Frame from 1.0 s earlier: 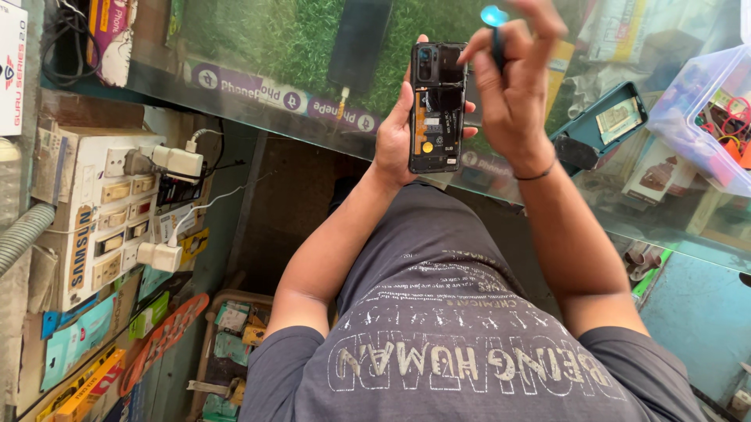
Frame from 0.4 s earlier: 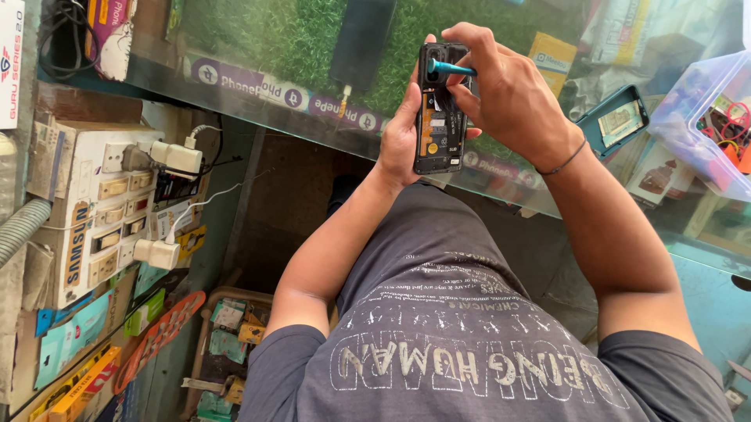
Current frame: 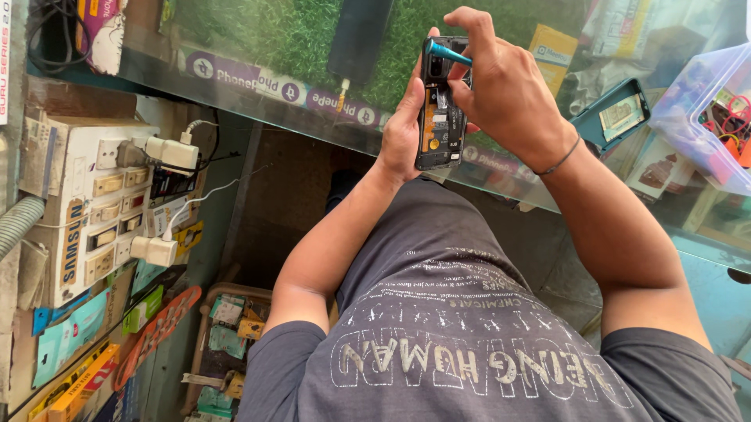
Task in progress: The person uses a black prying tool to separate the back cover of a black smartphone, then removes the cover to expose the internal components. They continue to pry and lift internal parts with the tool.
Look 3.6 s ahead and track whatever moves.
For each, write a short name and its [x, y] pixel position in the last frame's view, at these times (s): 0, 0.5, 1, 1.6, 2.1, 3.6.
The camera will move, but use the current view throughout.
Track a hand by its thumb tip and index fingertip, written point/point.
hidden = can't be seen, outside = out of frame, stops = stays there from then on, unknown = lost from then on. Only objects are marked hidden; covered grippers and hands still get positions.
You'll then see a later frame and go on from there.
blue-handled precision screwdriver: [452, 55] [495, 35] [544, 37] [525, 58] [516, 58] [514, 41]
right hand: [456, 80]/[456, 19] [483, 49]/[486, 29] [514, 53]/[525, 36] [496, 59]/[552, 38] [491, 59]/[540, 31] [479, 50]/[539, 6]

